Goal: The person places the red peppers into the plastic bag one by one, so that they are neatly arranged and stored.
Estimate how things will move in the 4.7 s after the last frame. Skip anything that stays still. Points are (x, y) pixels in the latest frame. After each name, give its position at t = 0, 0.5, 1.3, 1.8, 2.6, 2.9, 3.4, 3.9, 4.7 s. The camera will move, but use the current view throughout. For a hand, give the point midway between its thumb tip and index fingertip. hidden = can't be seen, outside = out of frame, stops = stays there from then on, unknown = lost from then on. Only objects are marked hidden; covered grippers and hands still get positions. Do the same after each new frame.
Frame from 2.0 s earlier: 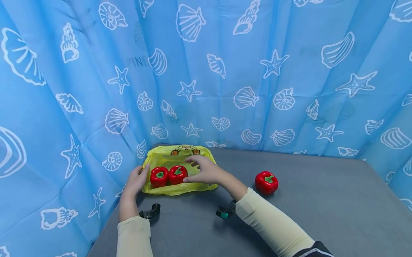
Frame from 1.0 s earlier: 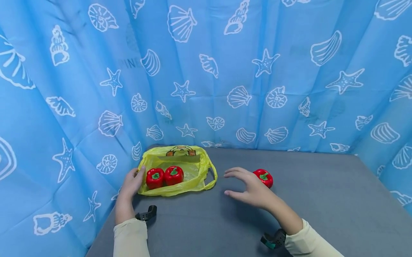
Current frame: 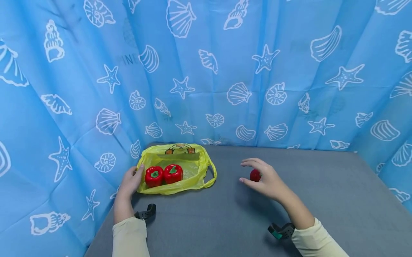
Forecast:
right hand: (244, 174) (251, 170) (255, 171) (257, 172) (258, 175) (260, 177) stops

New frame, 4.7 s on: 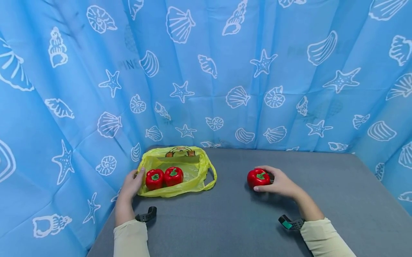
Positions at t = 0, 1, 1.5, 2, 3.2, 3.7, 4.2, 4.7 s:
red bell pepper: (259, 178) (253, 177) (251, 177) (245, 175) (224, 162) (207, 159) (193, 162) (191, 161)
right hand: (260, 178) (255, 177) (252, 176) (247, 174) (225, 162) (207, 159) (193, 163) (191, 163)

